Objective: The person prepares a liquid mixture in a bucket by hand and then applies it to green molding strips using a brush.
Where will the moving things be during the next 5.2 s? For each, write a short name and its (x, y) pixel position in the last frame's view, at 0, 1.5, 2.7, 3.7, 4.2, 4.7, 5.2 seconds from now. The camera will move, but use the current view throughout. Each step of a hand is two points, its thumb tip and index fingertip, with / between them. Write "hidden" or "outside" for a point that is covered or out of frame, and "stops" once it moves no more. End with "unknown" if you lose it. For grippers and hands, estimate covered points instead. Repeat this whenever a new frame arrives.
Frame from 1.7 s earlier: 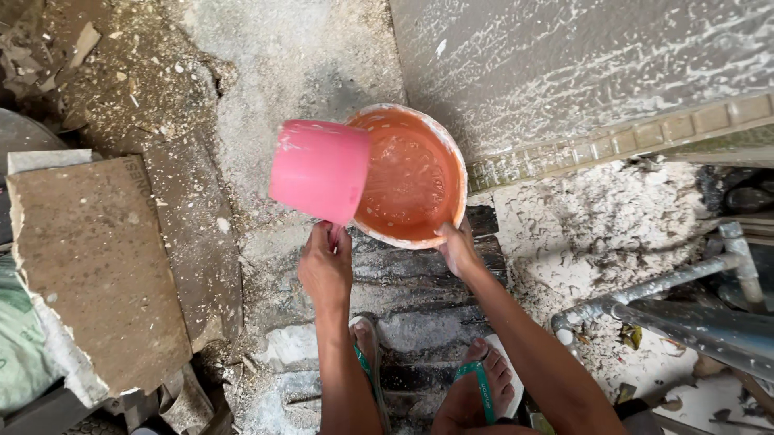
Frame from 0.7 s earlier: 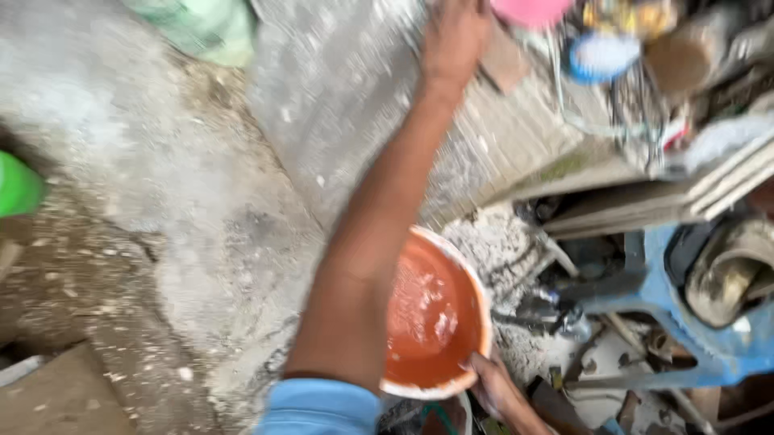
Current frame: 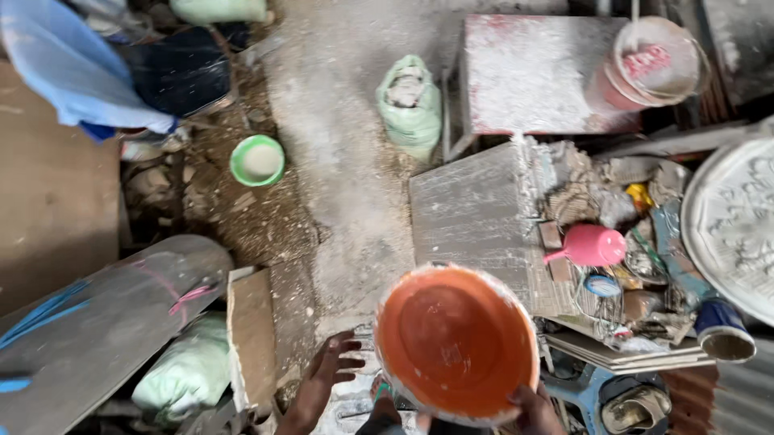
orange bucket: (456, 343) outside outside outside outside outside outside
left hand: (334, 348)/(355, 341) outside outside outside outside outside outside
right hand: (513, 405)/(514, 376) outside outside outside outside outside outside

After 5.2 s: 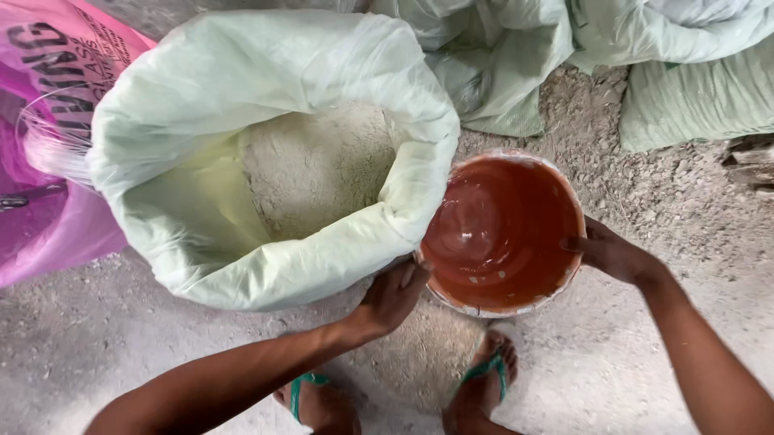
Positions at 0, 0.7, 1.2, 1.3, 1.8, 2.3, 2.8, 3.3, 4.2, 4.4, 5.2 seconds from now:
open pale green sack of gypsum powder: (276, 160) (340, 151) (343, 183) (338, 191) (340, 207) (322, 197) (332, 199) (312, 183) (340, 198) (344, 198) (350, 190)
left hand: (430, 276)/(418, 298) (259, 166)/(226, 177) (259, 180)/(243, 203) (251, 173)/(239, 200) (247, 176)/(239, 207) (242, 178)/(224, 201) (243, 176)/(229, 198) (232, 174)/(230, 205) (255, 175)/(250, 205) (253, 179)/(246, 209) (263, 171)/(245, 198)
right hand: (561, 247)/(546, 218) (261, 170)/(279, 152) (289, 200)/(310, 200) (300, 215)/(319, 214) (337, 220)/(339, 224) (423, 182)/(415, 199) (508, 187)/(497, 193) (397, 202)/(410, 172) (302, 261)/(305, 242) (324, 264)/(324, 250) (488, 188)/(468, 173)

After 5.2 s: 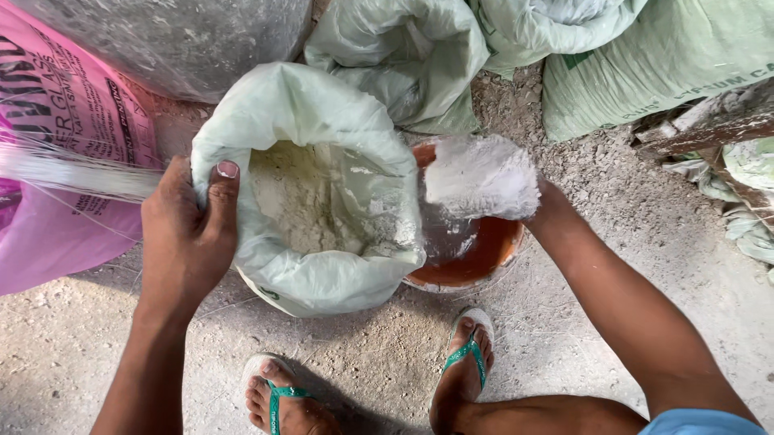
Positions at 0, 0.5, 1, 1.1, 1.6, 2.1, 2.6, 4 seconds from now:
open pale green sack of gypsum powder: (312, 190) (308, 190) (303, 191) (290, 189) (292, 195) (295, 199) (308, 198) (308, 202)
left hand: (227, 172)/(210, 201) (232, 177)/(217, 203) (226, 170)/(219, 196) (210, 176)/(203, 203) (204, 171)/(201, 194) (213, 175)/(204, 204) (221, 174)/(211, 201) (223, 178)/(212, 210)
right hand: (439, 185)/(421, 176) (469, 184)/(445, 175) (276, 204)/(300, 189) (291, 193)/(315, 193) (279, 218)/(311, 220) (283, 238)/(301, 247) (306, 216)/(295, 222) (415, 205)/(415, 195)

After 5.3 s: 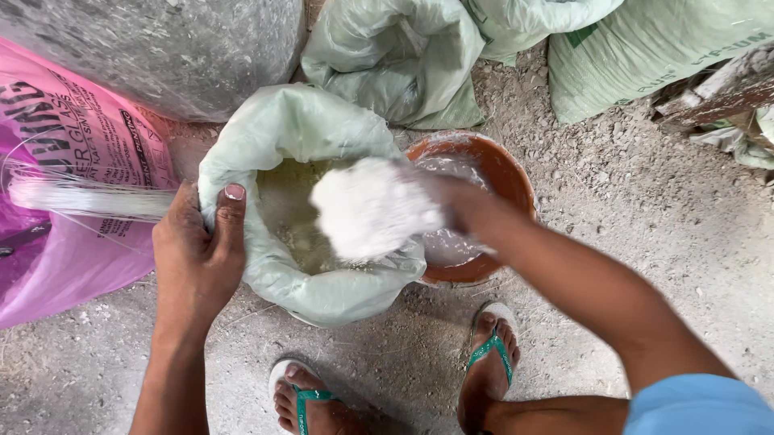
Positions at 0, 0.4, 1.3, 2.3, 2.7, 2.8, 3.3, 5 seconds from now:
orange bucket: (472, 205) (472, 205) (472, 205) (472, 205) (472, 205) (472, 205) (472, 205) (453, 214)
open pale green sack of gypsum powder: (308, 205) (315, 209) (311, 209) (328, 216) (323, 215) (324, 215) (324, 215) (261, 186)
left hand: (230, 193)/(222, 222) (234, 192)/(230, 223) (268, 233)/(249, 249) (256, 229)/(244, 245) (254, 229)/(240, 243) (255, 227)/(241, 243) (263, 225)/(249, 241) (401, 266)/(392, 269)
right hand: (373, 193)/(361, 215) (470, 186)/(459, 192) (296, 268)/(303, 266) (450, 168)/(417, 186) (453, 195)/(441, 174) (444, 187)/(451, 178) (294, 286)/(293, 273) (499, 195)/(513, 170)

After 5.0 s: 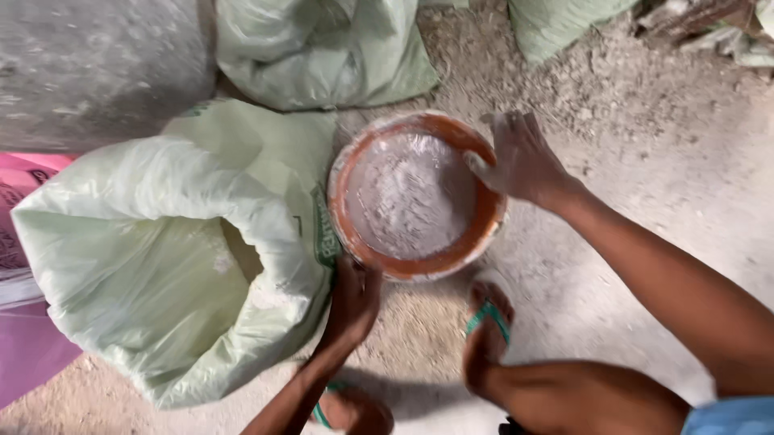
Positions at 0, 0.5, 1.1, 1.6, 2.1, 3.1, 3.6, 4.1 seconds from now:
orange bucket: (417, 196) (493, 229) hidden hidden hidden hidden hidden hidden
left hand: (373, 261)/(367, 260) (405, 301)/(402, 327) unknown
right hand: (465, 163)/(478, 129) (550, 199)/(560, 199) unknown

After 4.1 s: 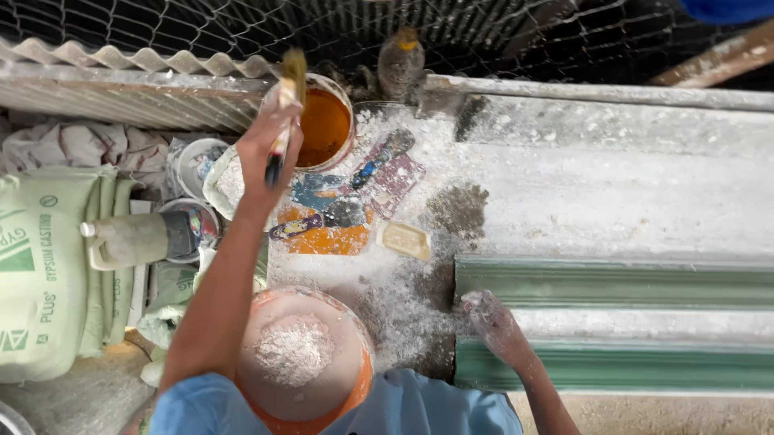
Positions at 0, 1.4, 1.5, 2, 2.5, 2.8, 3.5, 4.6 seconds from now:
paintbrush with black-tipped handle: (287, 111) (483, 392) (459, 386) (492, 367) (686, 380) outside outside outside
left hand: (294, 128)/(291, 111) (482, 400)/(496, 391) (455, 396)/(469, 384) (482, 378)/(494, 365) (670, 385)/(681, 374) (767, 381)/(772, 369) outside outside
right hand: (474, 318)/(466, 305) outside outside outside outside outside outside outside

